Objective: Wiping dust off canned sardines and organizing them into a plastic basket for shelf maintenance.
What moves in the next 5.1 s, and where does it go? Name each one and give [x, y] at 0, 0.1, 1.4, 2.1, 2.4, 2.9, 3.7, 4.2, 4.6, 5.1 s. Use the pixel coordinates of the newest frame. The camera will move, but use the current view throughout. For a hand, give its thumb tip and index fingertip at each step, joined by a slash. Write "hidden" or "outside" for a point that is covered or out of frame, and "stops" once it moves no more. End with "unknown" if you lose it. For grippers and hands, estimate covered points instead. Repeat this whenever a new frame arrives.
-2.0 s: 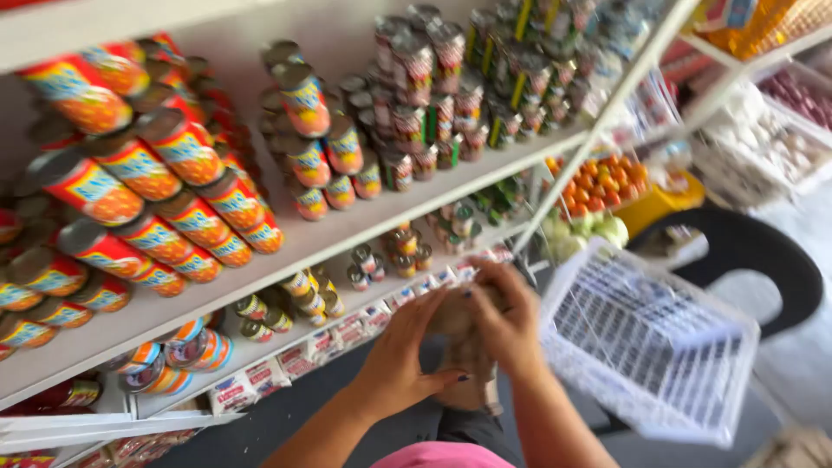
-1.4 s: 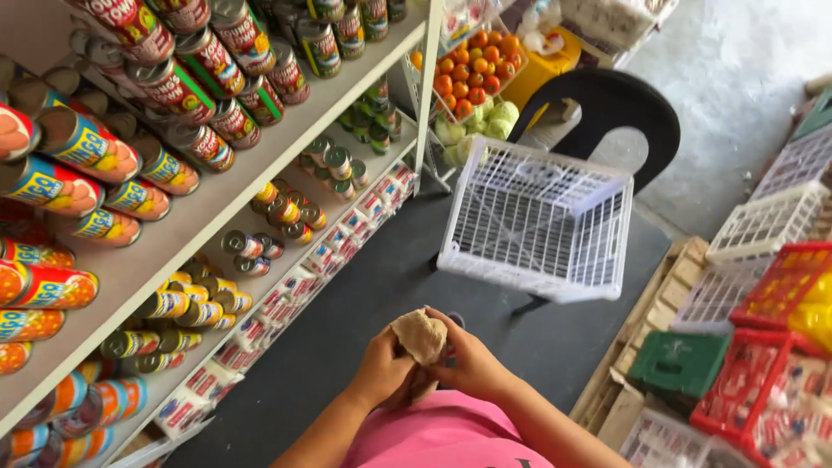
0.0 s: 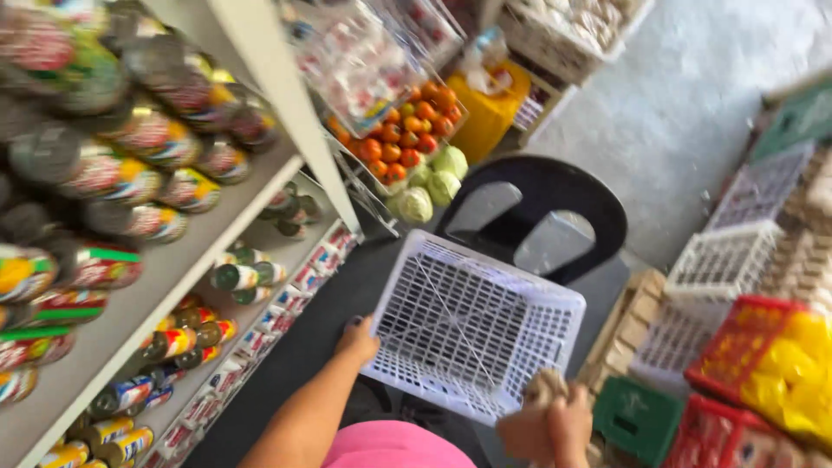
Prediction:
tan wiping cloth: [533, 419] [541, 402] [477, 349] [235, 279] [152, 214] [175, 231] [208, 256] [475, 359] [495, 307] [450, 338]
three green sardine cans: hidden hidden [148, 127] [148, 127] [136, 138] [128, 142] [158, 205] [408, 341] [445, 287] [437, 295]
left hand: [375, 342]/[375, 321] [377, 332]/[375, 311] [342, 380]/[316, 354] [98, 321]/[45, 281] [75, 164]/outside [96, 197]/outside [136, 235]/[67, 171] [392, 360]/[403, 307] [432, 295]/[441, 264] [397, 321]/[393, 284]
right hand: [551, 397]/[556, 391] [545, 372]/[562, 375] [475, 333]/[467, 311] [230, 228]/[226, 232] [98, 119]/[66, 37] [45, 136]/[22, 25] [172, 261]/[128, 193] [409, 381]/[412, 339] [448, 307]/[445, 284] [449, 309]/[440, 290]

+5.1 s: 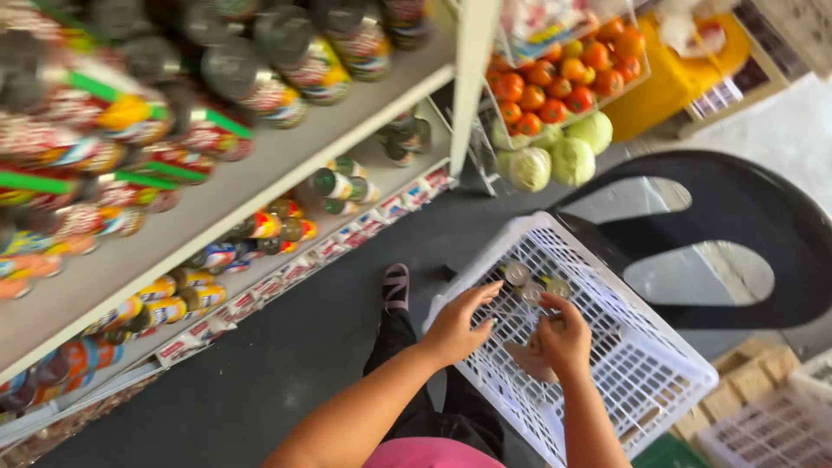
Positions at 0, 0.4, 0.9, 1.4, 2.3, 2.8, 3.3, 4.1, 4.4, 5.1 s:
tan wiping cloth: [530, 356] [346, 184] [326, 196] [358, 218] [576, 467] [532, 433] hidden hidden hidden [514, 416]
bunch of green sardine cans: [306, 58] [306, 58] [293, 73] [311, 104] [487, 408] [528, 355] [525, 338] stops
pair of green sardine cans: hidden hidden hidden hidden hidden hidden [374, 43] [359, 107] [439, 280] [510, 341]
left hand: [487, 323]/[500, 282] [270, 216]/[237, 176] [262, 140]/[189, 53] [280, 150]/[222, 45] [466, 409]/[502, 356] [534, 342]/[540, 334] [463, 314]/[463, 301] [340, 140]/[280, 83] [423, 294]/[415, 264] [488, 356]/[510, 315]
right hand: [542, 323]/[541, 298] [363, 108]/[352, 18] [285, 122]/outside [300, 166]/[285, 76] [484, 453]/[500, 406] [520, 381]/[537, 354] unknown

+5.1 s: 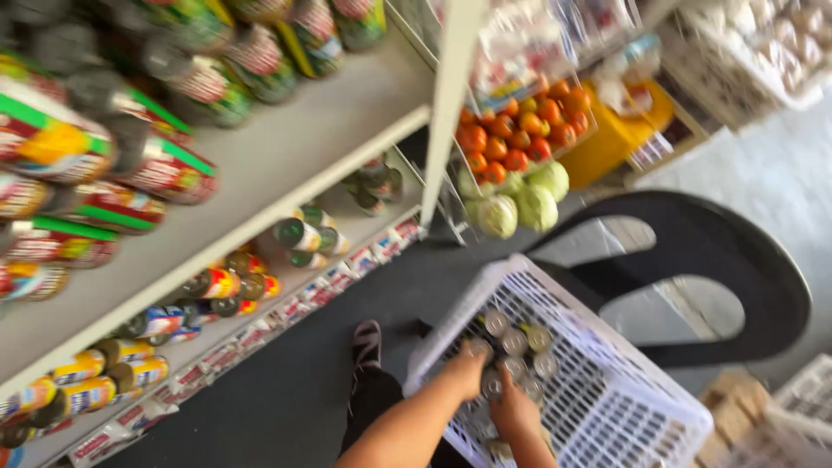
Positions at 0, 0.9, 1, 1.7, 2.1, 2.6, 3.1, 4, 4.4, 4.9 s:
tan wiping cloth: [501, 448] [240, 32] outside [490, 446] [536, 424] [368, 237] [304, 137] [464, 438] outside [482, 432]
bunch of green sardine cans: hidden outside outside [482, 384] [483, 383] hidden hidden hidden hidden hidden
three green sardine cans: outside outside outside outside outside outside outside [449, 358] [513, 411] [494, 406]
left hand: [469, 385]/[487, 340] outside outside [459, 405]/[476, 366] [468, 377]/[470, 366] [260, 175]/[184, 129] [200, 55]/outside [421, 395]/[432, 336] [491, 426]/[505, 393] [467, 414]/[474, 393]
right hand: [496, 397]/[501, 359] outside outside [486, 400]/[500, 367] [490, 407]/[495, 378] [361, 207]/[379, 133] [228, 45]/outside [445, 404]/[465, 327] [503, 438]/[522, 393] [498, 425]/[506, 389]

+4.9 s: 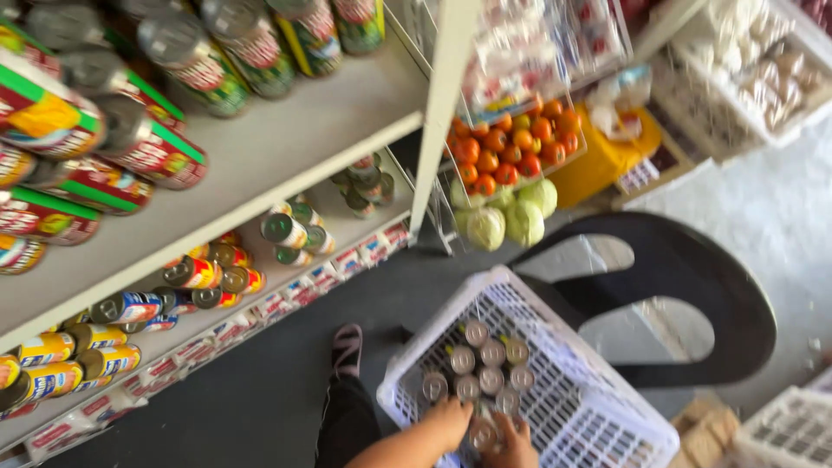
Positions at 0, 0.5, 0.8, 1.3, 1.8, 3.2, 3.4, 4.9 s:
tan wiping cloth: [470, 444] [410, 372] [359, 312] [391, 152] [397, 357] [406, 314] [360, 203] hidden
pair of green sardine cans: [227, 55] [227, 55] [227, 55] [231, 65] [401, 309] hidden hidden hidden
left hand: [453, 430]/[462, 410] [369, 324]/[367, 298] [276, 269]/[250, 236] [253, 108]/[202, 62] [377, 332]/[351, 276] [340, 214]/[325, 168] [323, 93]/[276, 5] unknown
right hand: [483, 447]/[494, 411] [446, 365]/[446, 353] [356, 252]/[355, 225] [280, 118]/[284, 83] [421, 320]/[454, 268] [412, 250]/[412, 200] [363, 112]/[366, 20] unknown

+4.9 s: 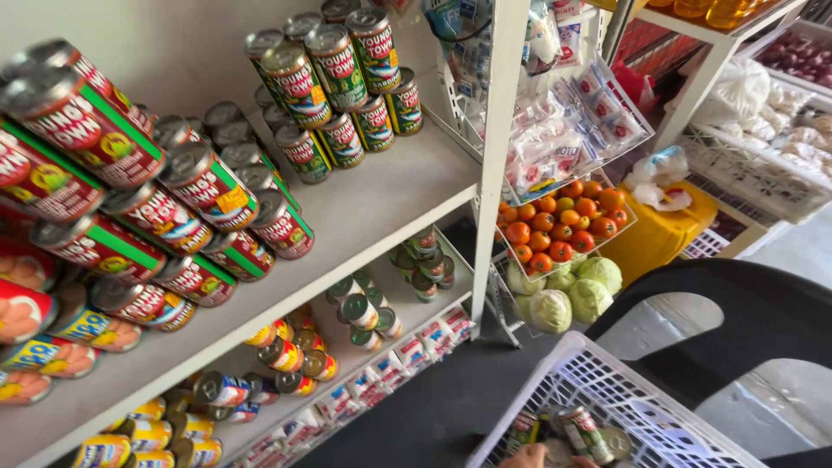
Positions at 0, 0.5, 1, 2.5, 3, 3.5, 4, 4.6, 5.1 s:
tan wiping cloth: hidden hidden hidden [426, 208] [422, 212] [533, 356] outside outside [501, 357]
three green sardine cans: [337, 69] [337, 69] [337, 69] [342, 79] [353, 96] [496, 290] outside outside hidden

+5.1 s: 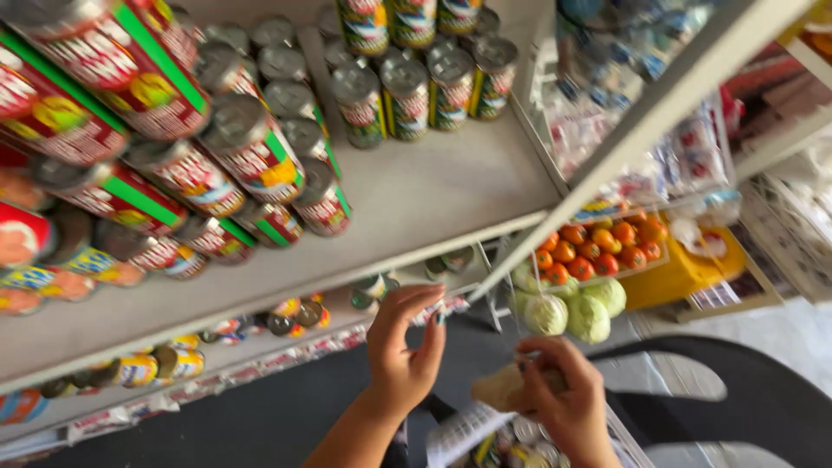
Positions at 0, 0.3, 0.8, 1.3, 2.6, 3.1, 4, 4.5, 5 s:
tan wiping cloth: [507, 387] [468, 242] [480, 224] [477, 230] outside outside outside outside outside
four green sardine cans: [426, 94] [426, 94] [419, 101] [417, 111] outside [542, 461] hidden hidden hidden
left hand: [443, 321]/[444, 296] [445, 162]/[405, 93] [425, 131]/[401, 94] [423, 133]/[374, 87] outside/[535, 459] outside/[528, 448] [490, 466]/[503, 434] [490, 438]/[492, 428] outside
right hand: [528, 376]/[522, 352] [476, 189]/[498, 120] [440, 128]/[462, 66] [433, 139]/[456, 78] outside outside/[564, 452] outside outside outside

